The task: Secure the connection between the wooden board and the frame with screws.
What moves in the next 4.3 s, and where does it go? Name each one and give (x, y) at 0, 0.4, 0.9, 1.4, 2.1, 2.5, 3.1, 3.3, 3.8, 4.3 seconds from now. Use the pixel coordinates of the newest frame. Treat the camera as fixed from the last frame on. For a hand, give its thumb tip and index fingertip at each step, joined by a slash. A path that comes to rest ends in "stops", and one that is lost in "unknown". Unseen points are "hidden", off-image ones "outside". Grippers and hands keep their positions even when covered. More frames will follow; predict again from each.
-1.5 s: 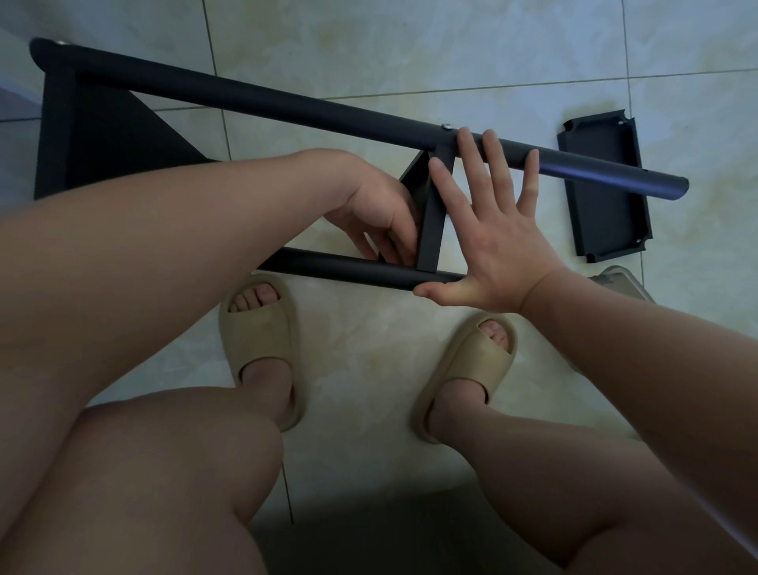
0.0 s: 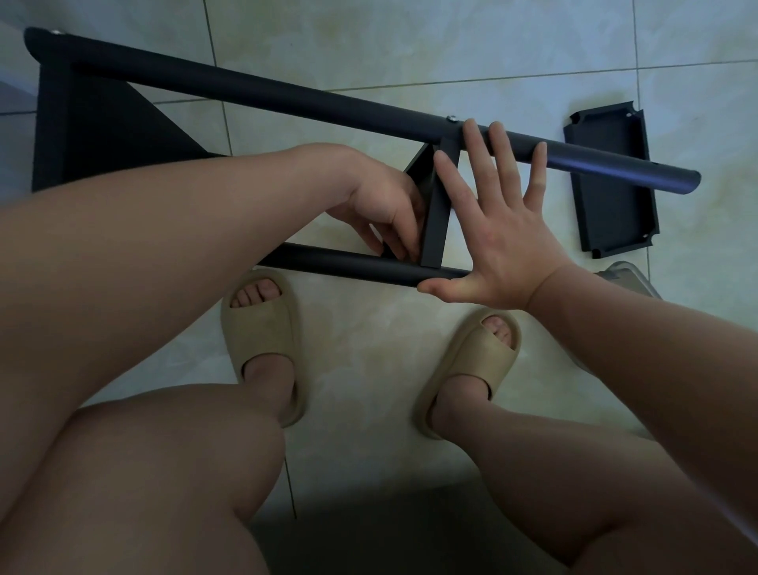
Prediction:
black shelf rack frame: (426, 192) (426, 190) (426, 191) (428, 192) (422, 202) (415, 218) (422, 245) (414, 253) (388, 171) (378, 160)
left hand: (414, 255)/(426, 256) (419, 251)/(426, 255) (417, 251)/(428, 251) (408, 255)/(426, 257) (397, 237)/(409, 232) (360, 233)/(340, 231) (347, 209)/(354, 203) (341, 192)/(348, 192) (317, 48)/(328, 28) (315, 41)/(323, 24)
right hand: (412, 274)/(443, 154) (412, 273)/(444, 154) (413, 273)/(444, 153) (413, 274)/(444, 154) (413, 276)/(441, 155) (406, 271)/(437, 141) (502, 270)/(510, 190) (483, 251)/(509, 158) (434, 83)/(462, 9) (407, 75)/(422, 23)

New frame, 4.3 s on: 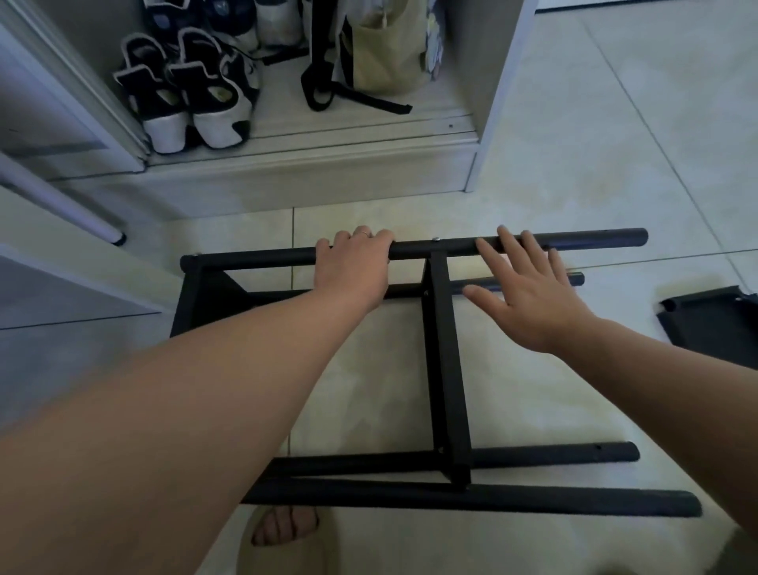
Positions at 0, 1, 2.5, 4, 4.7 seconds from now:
left hand: (377, 258)/(385, 244) (460, 416)/(453, 422) (461, 400)/(431, 364) outside outside
right hand: (469, 284)/(480, 238) (507, 511)/(506, 486) (560, 487)/(539, 424) outside outside

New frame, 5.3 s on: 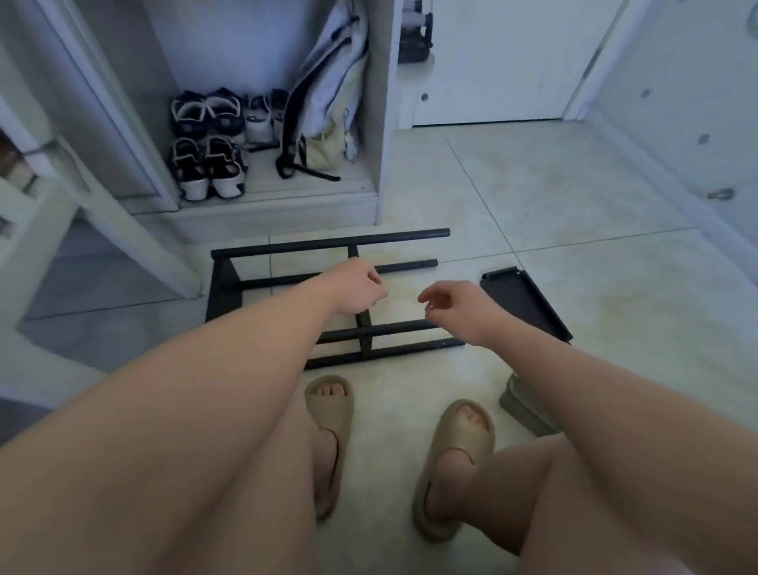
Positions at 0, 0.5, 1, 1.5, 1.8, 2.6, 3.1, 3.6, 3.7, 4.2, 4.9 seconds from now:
black shelf rack frame: (360, 315) (360, 315) (357, 293) stops
silver screw: (428, 307) (382, 313) (366, 330) stops
left hand: (385, 291)/(381, 296) (335, 312)/(333, 314) (359, 302)/(356, 322) (364, 315)/(359, 331) (364, 316)/(357, 331) (365, 315)/(357, 333) (364, 314)/(355, 333) (364, 315)/(355, 333) (365, 315)/(358, 331) (366, 310)/(356, 315) (497, 348)/(487, 334)
right hand: (431, 311)/(418, 305) (388, 311)/(385, 312) (373, 331)/(372, 328) (371, 339)/(373, 341) (369, 338)/(373, 342) (370, 338)/(369, 340) (370, 340)/(370, 338) (368, 335)/(371, 336) (366, 332)/(374, 334) (365, 334)/(379, 329) (532, 373)/(531, 344)

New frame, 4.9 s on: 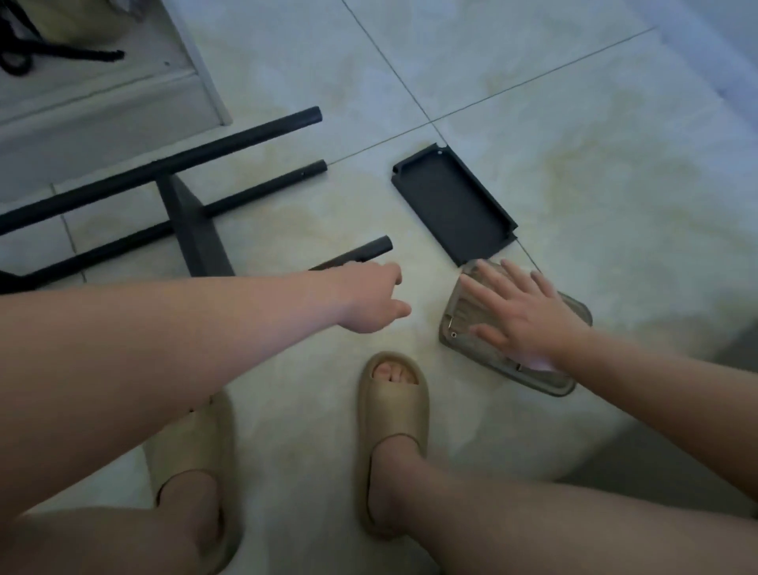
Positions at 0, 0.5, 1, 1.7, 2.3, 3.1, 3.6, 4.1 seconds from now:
black shelf rack frame: (199, 243) (199, 243) (199, 243) (199, 243) (199, 243) (218, 246) (246, 256) (242, 255)
small metal nut: (454, 334) (454, 334) (462, 319) (478, 289) (212, 253) hidden hidden hidden
left hand: (411, 302)/(397, 276) (450, 317)/(448, 307) (448, 318)/(450, 315) (424, 270)/(436, 290) (204, 236)/(226, 263) (222, 258)/(210, 281) (244, 283)/(235, 294) (201, 310)/(229, 305)
right hand: (468, 322)/(463, 272) (478, 348)/(473, 330) (453, 337)/(450, 331) (478, 295)/(478, 289) (216, 254)/(216, 250) (221, 328)/(258, 322) (240, 345)/(257, 282) (235, 346)/(227, 269)

